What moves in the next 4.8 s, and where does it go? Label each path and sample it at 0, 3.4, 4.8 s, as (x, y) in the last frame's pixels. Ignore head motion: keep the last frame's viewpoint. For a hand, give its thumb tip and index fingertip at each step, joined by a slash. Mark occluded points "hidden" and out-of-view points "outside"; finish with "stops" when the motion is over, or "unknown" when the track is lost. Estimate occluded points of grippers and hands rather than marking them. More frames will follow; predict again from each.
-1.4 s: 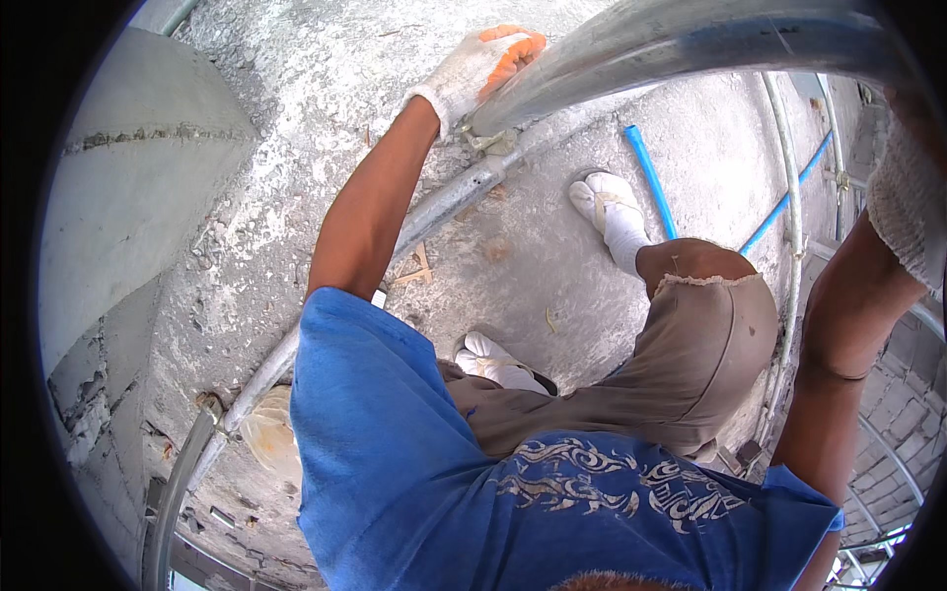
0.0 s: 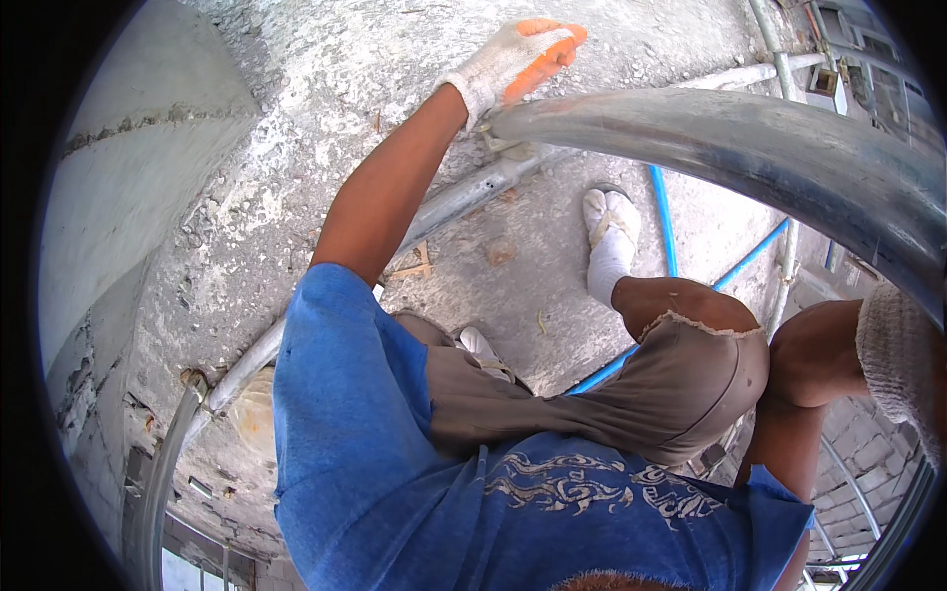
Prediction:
left hand: (568, 49)/(569, 37) (497, 98)/(512, 82) (290, 279)/(340, 256)

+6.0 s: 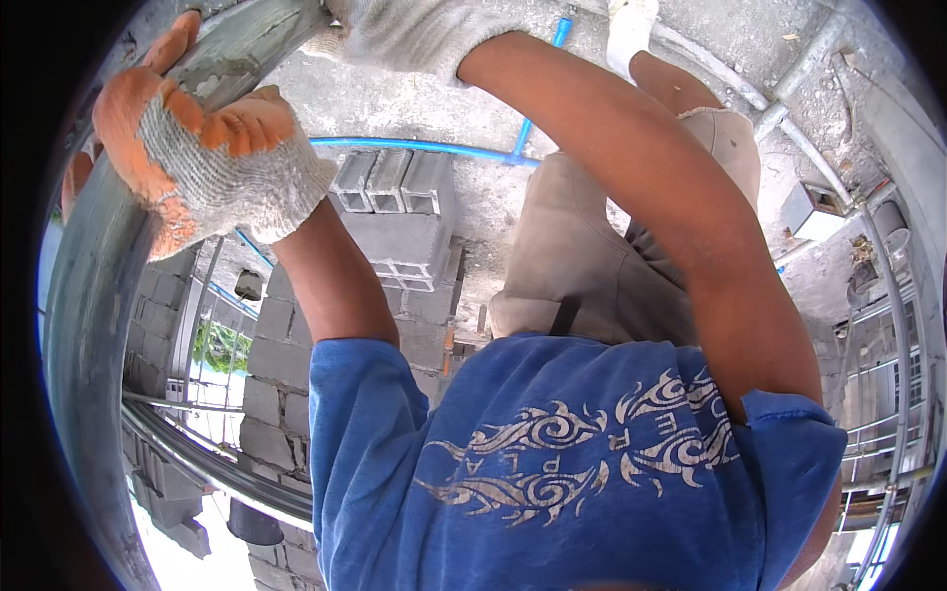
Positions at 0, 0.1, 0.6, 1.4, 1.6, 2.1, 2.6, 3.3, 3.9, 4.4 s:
left hand: (171, 106)/(143, 123) (152, 150)/(154, 105) (121, 217)/(104, 197) (369, 6)/outside (387, 12)/(323, 2) outside outside (358, 49)/(309, 12) (352, 30)/outside unknown
right hand: (316, 2)/outside (318, 7)/outside (381, 4)/outside outside outside outside outside outside outside outside

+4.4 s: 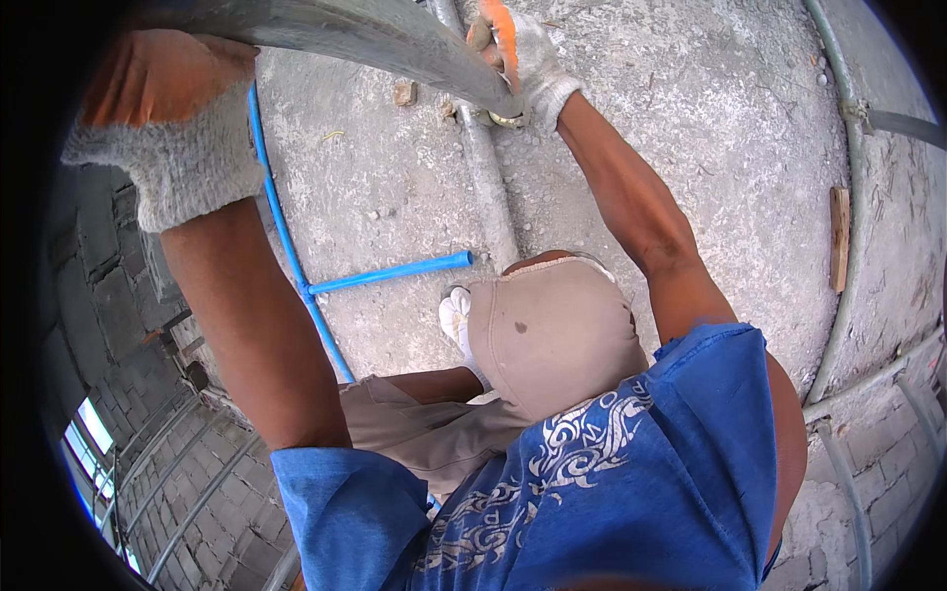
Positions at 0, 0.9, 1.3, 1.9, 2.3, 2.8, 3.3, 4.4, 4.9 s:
small metal wrench: hidden hidden hidden (520, 50) (555, 63) (534, 60) (516, 67) (516, 70) (510, 62)
right hand: outside/(483, 30) (500, 26)/(483, 33) (507, 28)/(497, 33) (500, 35)/(497, 28) (546, 1)/outside outside outside outside/(484, 12) outside/(463, 9)

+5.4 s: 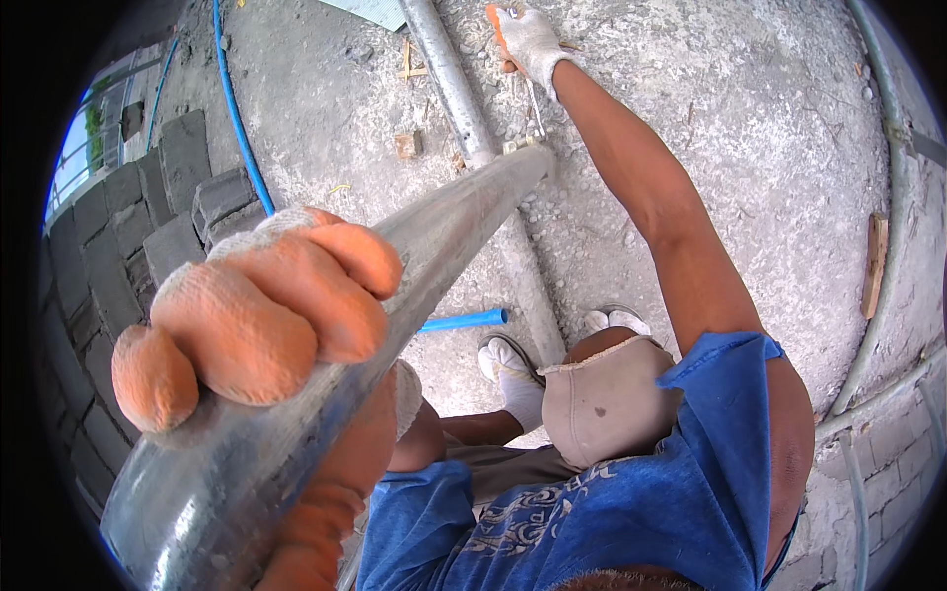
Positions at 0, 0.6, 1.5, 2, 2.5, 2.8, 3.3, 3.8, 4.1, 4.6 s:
small metal wrench: (531, 96) (532, 101) (531, 102) (526, 101) (526, 105) (527, 107) (530, 105) (531, 101) (530, 92) (537, 118)
left hand: outside/(111, 401) outside/(125, 412) (250, 301)/(258, 306) (282, 261)/(289, 262) (247, 574)/(209, 376) outside/(166, 392) outside/(174, 385) (246, 490)/(170, 287) (260, 339)/(221, 198) (207, 315)/(204, 143)
right hand: (488, 13)/(489, 13) (484, 10)/(486, 14) (496, 13)/(490, 11) (471, 21)/(465, 27) (461, 25)/(466, 30) (462, 30)/(459, 33) (478, 0)/(484, 16) (466, 9)/(472, 27) (470, 7)/(477, 23) (452, 6)/(450, 31)

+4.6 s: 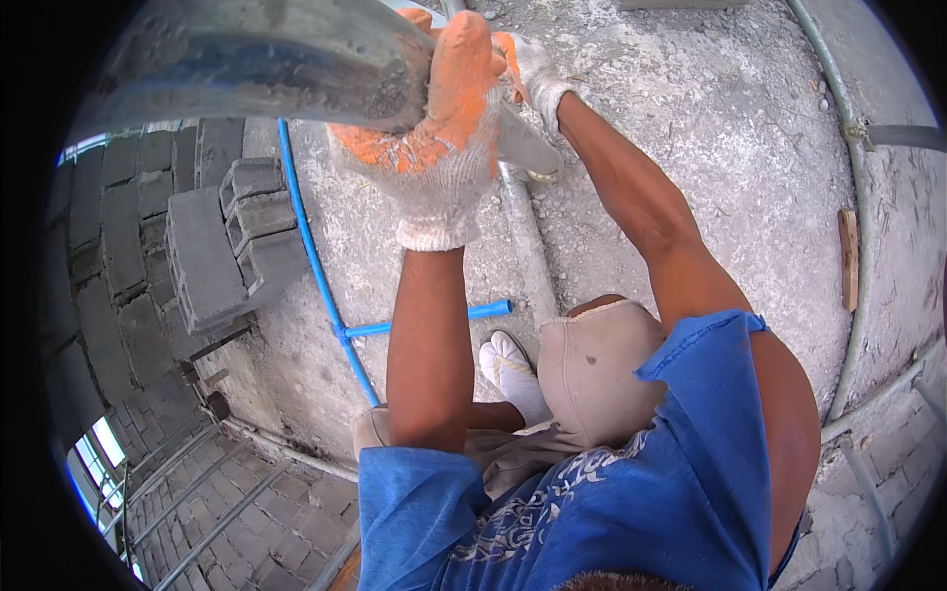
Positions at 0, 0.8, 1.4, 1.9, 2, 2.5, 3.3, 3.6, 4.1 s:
small metal wrench: (549, 136) (564, 172) (574, 176) (577, 174) (577, 174) (600, 179) (547, 124) (544, 131) (514, 114)
left hand: (371, 82)/(386, 25) (397, 42)/outside (335, 78)/(371, 23) (333, 66)/(363, 17) (316, 60)/(359, 11) (331, 55)/(359, 12) (306, 102)/(344, 34) (374, 133)/(426, 16) (389, 97)/(445, 6)
right hand: (497, 36)/(491, 57) (570, 186)/(566, 177) (596, 217)/(596, 191) (589, 209)/(597, 195) (584, 212)/(593, 201) (596, 184)/(601, 170) (539, 32)/(547, 32) (515, 49)/(514, 59) (467, 69)/(463, 76)

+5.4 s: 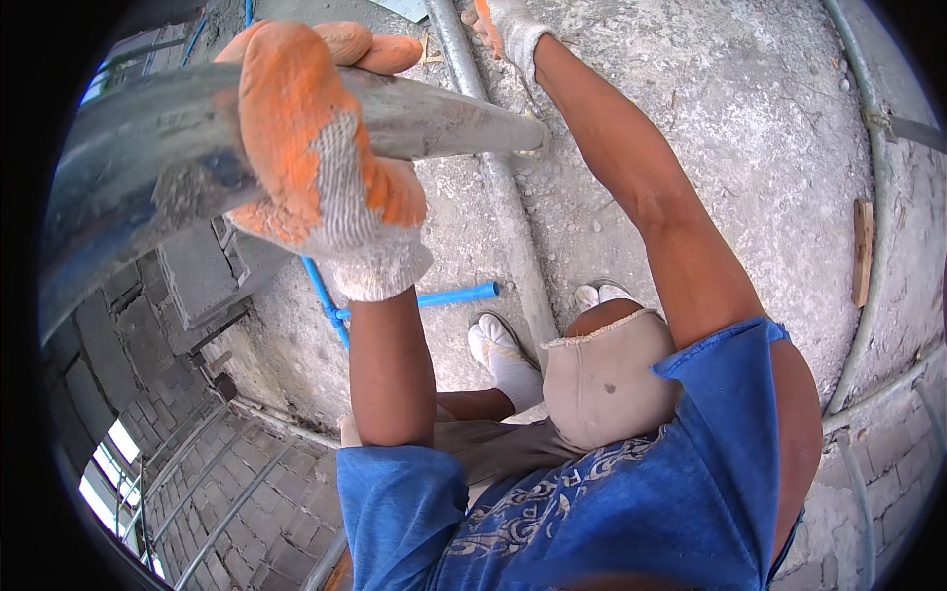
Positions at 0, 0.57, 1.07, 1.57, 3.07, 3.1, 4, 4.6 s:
small metal wrench: (527, 89) (548, 123) (564, 160) (560, 138) (605, 74) (597, 73) (534, 82) (526, 88)
left hand: (222, 137)/(258, 55) (310, 54)/outside (234, 129)/outside (304, 54)/outside (225, 85)/(281, 4) (235, 79)/(283, 5) (169, 214)/(219, 76) (163, 255)/(237, 62)
right hand: (459, 2)/(462, 11) (523, 114)/(528, 113) (554, 181)/(563, 167) (570, 176)/(582, 163) (607, 72)/(614, 63) (599, 62)/(604, 54) (514, 21)/(519, 21) (494, 28)/(496, 28)

